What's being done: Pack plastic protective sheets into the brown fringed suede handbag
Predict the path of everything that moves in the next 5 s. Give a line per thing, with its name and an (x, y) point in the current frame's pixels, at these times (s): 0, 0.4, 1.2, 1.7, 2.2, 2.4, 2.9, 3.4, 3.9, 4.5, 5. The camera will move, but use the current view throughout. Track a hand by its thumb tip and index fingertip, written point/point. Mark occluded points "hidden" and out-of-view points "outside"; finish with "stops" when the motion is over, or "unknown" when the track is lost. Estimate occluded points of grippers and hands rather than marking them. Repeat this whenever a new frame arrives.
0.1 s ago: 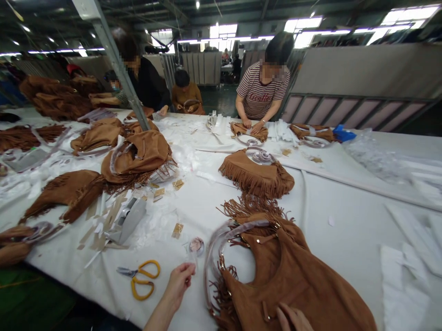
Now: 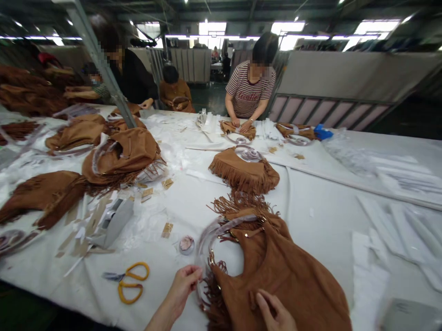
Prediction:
small clear plastic sheet: (201, 272) (239, 313) (241, 287) (248, 294) (249, 295) (250, 300) (251, 302) (249, 303) (250, 307) (253, 309) (254, 309)
left hand: (203, 270)/(201, 275) (243, 318)/(241, 319) (244, 280)/(240, 289) (251, 287)/(245, 296) (254, 294)/(247, 305) (254, 304)/(251, 311) (244, 301)/(247, 311) (247, 306)/(248, 310) (247, 317)/(251, 310) (249, 308)/(248, 316) outside/(256, 319)

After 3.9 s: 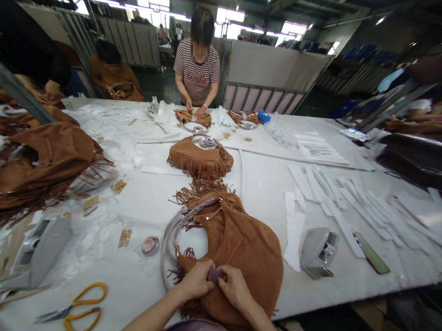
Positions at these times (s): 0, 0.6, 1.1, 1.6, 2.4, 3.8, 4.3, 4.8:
small clear plastic sheet: (214, 274) (217, 275) (217, 275) (217, 275) hidden (222, 275) (222, 275) (223, 267)
left hand: (212, 284)/(215, 276) (214, 275)/(214, 282) (216, 300)/(221, 281) (216, 278)/(217, 280) (214, 277)/(219, 279) (223, 276)/(219, 284) (224, 277)/(219, 284) (222, 273)/(220, 278)

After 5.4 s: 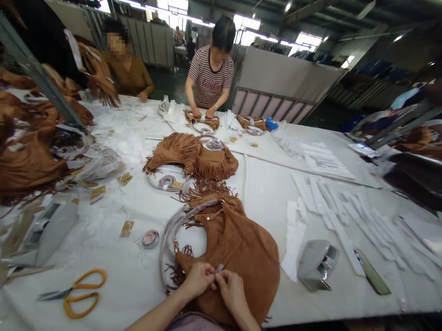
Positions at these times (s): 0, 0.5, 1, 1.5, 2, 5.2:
left hand: (217, 275)/(217, 275) (215, 273)/(215, 277) (215, 277)/(216, 283) (213, 273)/(213, 277) (209, 276)/(215, 279) (147, 239)/(147, 238)
right hand: (218, 271)/(216, 282) (218, 271)/(217, 276) (219, 275)/(217, 281) (233, 265)/(231, 259) (214, 271)/(212, 273) unknown

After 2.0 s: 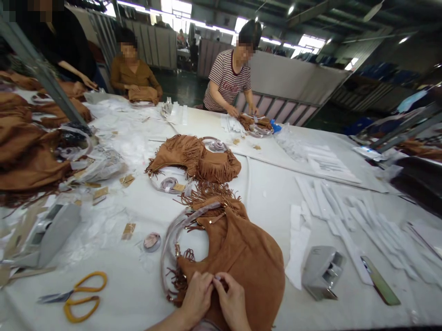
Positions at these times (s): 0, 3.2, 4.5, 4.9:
left hand: (211, 282)/(217, 286) (148, 242)/(148, 241) (113, 239)/(113, 234) (106, 235)/(109, 238)

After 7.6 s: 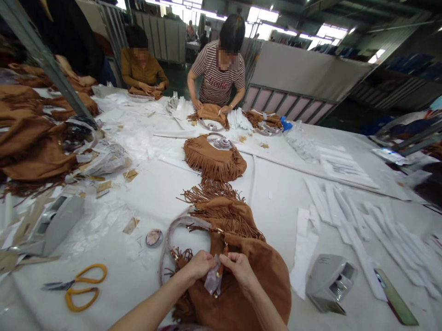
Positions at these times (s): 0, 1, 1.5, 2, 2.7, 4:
brown fringed suede handbag: (243, 280) hidden hidden (234, 253) (242, 258) (243, 270)
small clear plastic sheet: (213, 278) hidden hidden (208, 254) (205, 254) (209, 270)

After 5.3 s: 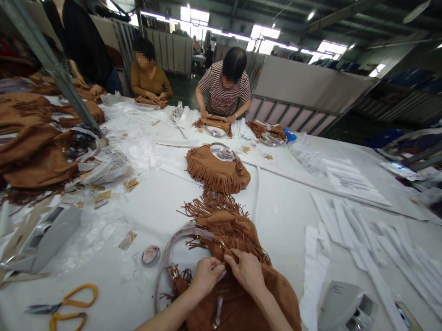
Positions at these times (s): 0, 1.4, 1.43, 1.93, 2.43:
small clear plastic sheet: (222, 273) (219, 268) (219, 268) (221, 274) (216, 281)
left hand: (225, 265)/(223, 272) (226, 272)/(224, 275) (226, 272)/(224, 276) (225, 261)/(225, 273) (223, 278)/(224, 285)
right hand: (228, 254)/(229, 254) (228, 259)/(229, 256) (228, 259)/(229, 256) (228, 257)/(228, 264) (227, 260)/(225, 263)

